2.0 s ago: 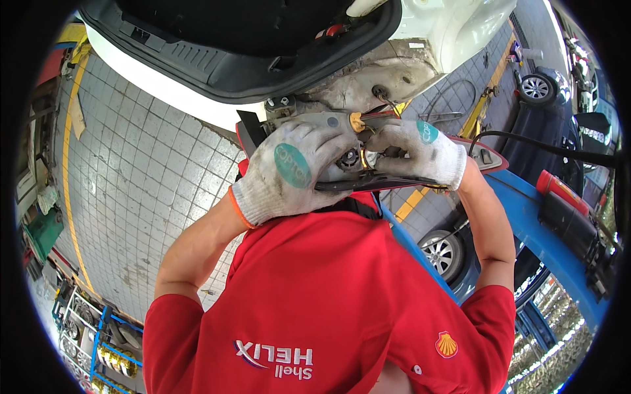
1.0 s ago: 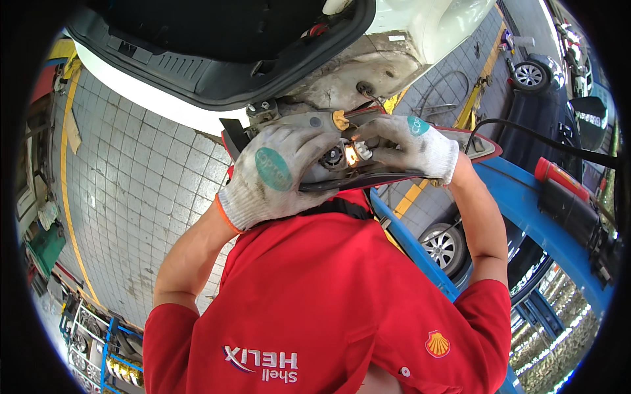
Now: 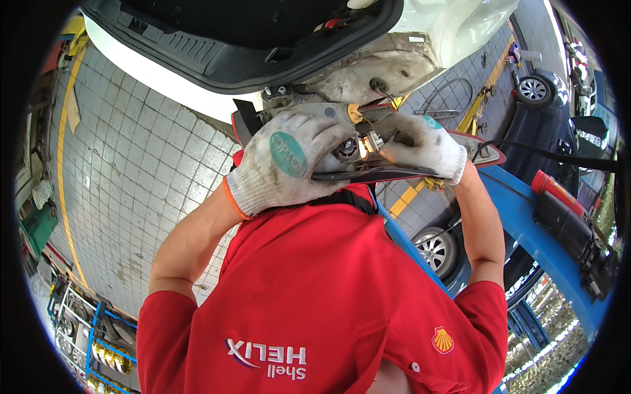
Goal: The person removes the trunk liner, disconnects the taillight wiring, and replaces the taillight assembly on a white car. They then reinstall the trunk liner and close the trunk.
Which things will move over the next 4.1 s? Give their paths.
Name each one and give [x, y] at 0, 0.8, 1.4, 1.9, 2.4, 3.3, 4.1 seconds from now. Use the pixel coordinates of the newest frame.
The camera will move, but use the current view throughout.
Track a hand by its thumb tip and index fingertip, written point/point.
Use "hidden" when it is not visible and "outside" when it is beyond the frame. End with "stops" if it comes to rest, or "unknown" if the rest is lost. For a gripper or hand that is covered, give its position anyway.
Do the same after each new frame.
white bulb socket with bulb: [371, 144] [385, 146] [409, 133] [400, 130] [377, 149] [369, 151] [366, 155]
right hand: [385, 154]/[378, 139] [391, 160]/[382, 136] [407, 135]/[394, 123] [409, 138]/[390, 121] [395, 138]/[382, 131] [379, 156]/[374, 133] [377, 164]/[371, 144]

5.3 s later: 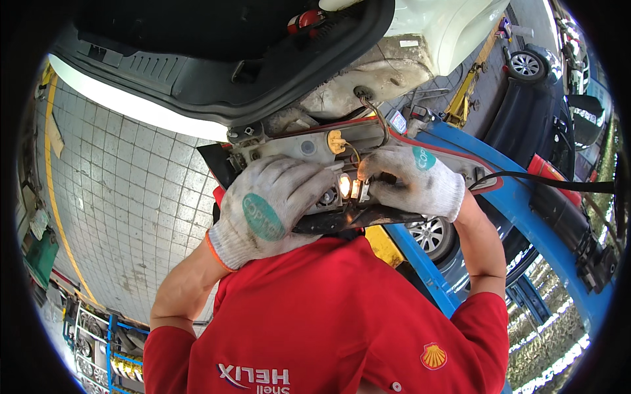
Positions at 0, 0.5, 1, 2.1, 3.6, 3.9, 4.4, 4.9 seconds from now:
red taillight assembly: [353, 174] [349, 175] [346, 177] [339, 180] [344, 184] stops
white bulb socket with bulb: [355, 187] [353, 189] [353, 199] [349, 207] [343, 199] [347, 185] [348, 179] [348, 179]
left hand: [327, 233]/[334, 170] [328, 237]/[333, 173] [320, 244]/[334, 190] [310, 222]/[325, 201] [309, 243]/[325, 186] [318, 227]/[328, 175] [320, 218]/[327, 170] [318, 216]/[325, 171]
right hand: [377, 189]/[364, 172] [362, 199]/[358, 176] [359, 204]/[357, 189] [354, 212]/[353, 198] [355, 210]/[341, 188] [369, 193]/[348, 166] [364, 184]/[343, 166] [364, 186]/[343, 167]

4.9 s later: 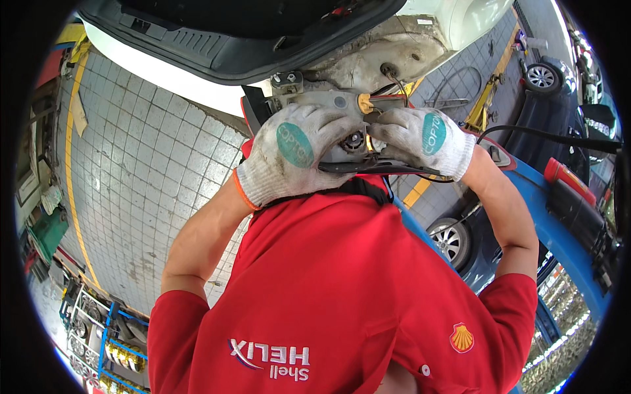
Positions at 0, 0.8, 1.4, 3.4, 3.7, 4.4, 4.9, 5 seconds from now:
red taillight assembly: [375, 136] [376, 136] [398, 131] [378, 77] [381, 77] [383, 84] [378, 78] [379, 79]
left hand: [346, 172]/[356, 123] [346, 174]/[357, 124] [339, 163]/[355, 113] [364, 56]/[332, 55] [370, 74]/[332, 39] [286, 120]/[296, 119] [289, 113]/[311, 106] [303, 117]/[320, 112]
right hand: [390, 150]/[372, 129] [385, 151]/[370, 126] [485, 110]/[498, 94] [458, 55]/[432, 65] [454, 51]/[430, 57] [468, 60]/[439, 59] [461, 62]/[440, 55] [457, 68]/[441, 59]

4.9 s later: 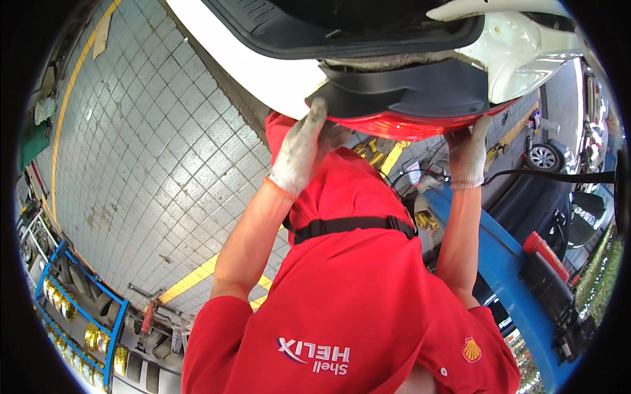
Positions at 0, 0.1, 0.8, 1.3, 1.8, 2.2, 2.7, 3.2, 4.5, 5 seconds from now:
red taillight assembly: [409, 103] [409, 105] [414, 96] [395, 91] [406, 92] [410, 90] [414, 93] [421, 106] [412, 90] [413, 83]
left hand: [315, 104]/[336, 106] [326, 113]/[340, 116] [321, 103]/[337, 103] [302, 90]/[321, 88] [295, 91]/[314, 90] [306, 89]/[323, 92] [333, 98]/[328, 109] [252, 56]/[257, 60] [304, 11]/[304, 13] [312, 8]/outside
right hand: [487, 116]/[469, 104] [482, 121]/[468, 108] [440, 122]/[454, 111] [481, 91]/[495, 100] [487, 95]/[487, 94] [429, 111]/[445, 109] [445, 112]/[450, 115] [431, 134]/[439, 133] [401, 105]/[420, 126] [394, 104]/[420, 124]

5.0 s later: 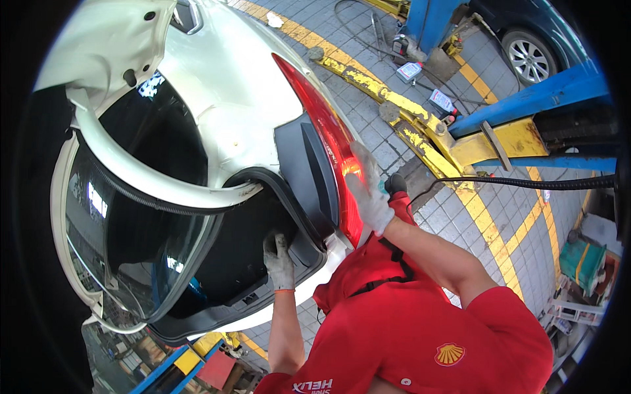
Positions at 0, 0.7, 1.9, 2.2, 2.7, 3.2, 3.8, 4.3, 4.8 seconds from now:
red taillight assembly: [321, 167] [327, 160] [318, 165] [324, 160] [330, 160] [368, 160] [377, 170] [389, 179] [391, 184]
black plastic fastener: hidden hidden hidden hidden hidden hidden hidden [315, 226] [331, 214]
left hand: [282, 235]/[270, 232] [362, 226]/[316, 215] [357, 230]/[303, 219] [362, 226]/[308, 214] [365, 239]/[321, 220] [287, 213]/[282, 212] [289, 191]/[282, 185] [319, 231]/[313, 218] [329, 219]/[325, 208]
right hand: [345, 180]/[355, 148] [322, 62]/[329, 42] [318, 142]/[316, 109] [366, 177]/[355, 144] [367, 155]/[359, 132] [377, 168]/[378, 140] [373, 190]/[378, 153] [381, 192]/[390, 154] [379, 189]/[395, 154]

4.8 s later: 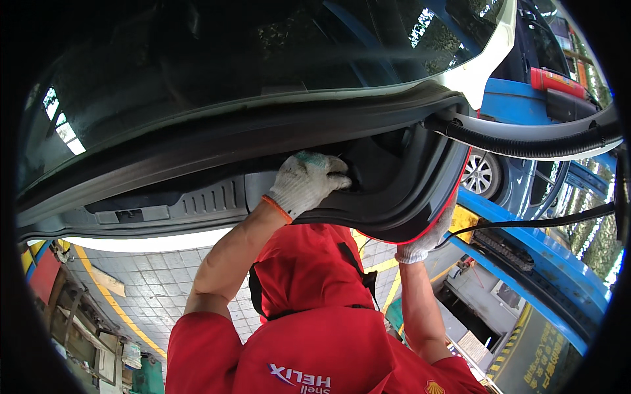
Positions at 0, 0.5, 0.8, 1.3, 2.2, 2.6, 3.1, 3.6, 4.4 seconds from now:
red taillight assembly: [441, 205] [439, 202] [441, 199] [433, 180] [429, 169] [432, 170] [432, 165] [432, 165] [423, 168]
black plastic fastener: [351, 179] [352, 181] [350, 174] [348, 170] [347, 156] [346, 162] [348, 159] [351, 163] [344, 161]
left hand: [344, 182]/[347, 167] [342, 181]/[346, 168] [335, 187]/[342, 174] [338, 173]/[340, 161] [337, 169]/[339, 161] [343, 170]/[337, 163] [334, 161]/[340, 156] [346, 176]/[344, 162] [334, 166]/[336, 155]
right hand: [444, 206]/[451, 185] [443, 207]/[449, 186] [442, 205]/[451, 183] [442, 194]/[445, 173] [438, 186]/[441, 168] [439, 187]/[442, 169] [441, 186]/[438, 168] [443, 186]/[437, 169] [433, 182]/[435, 165]

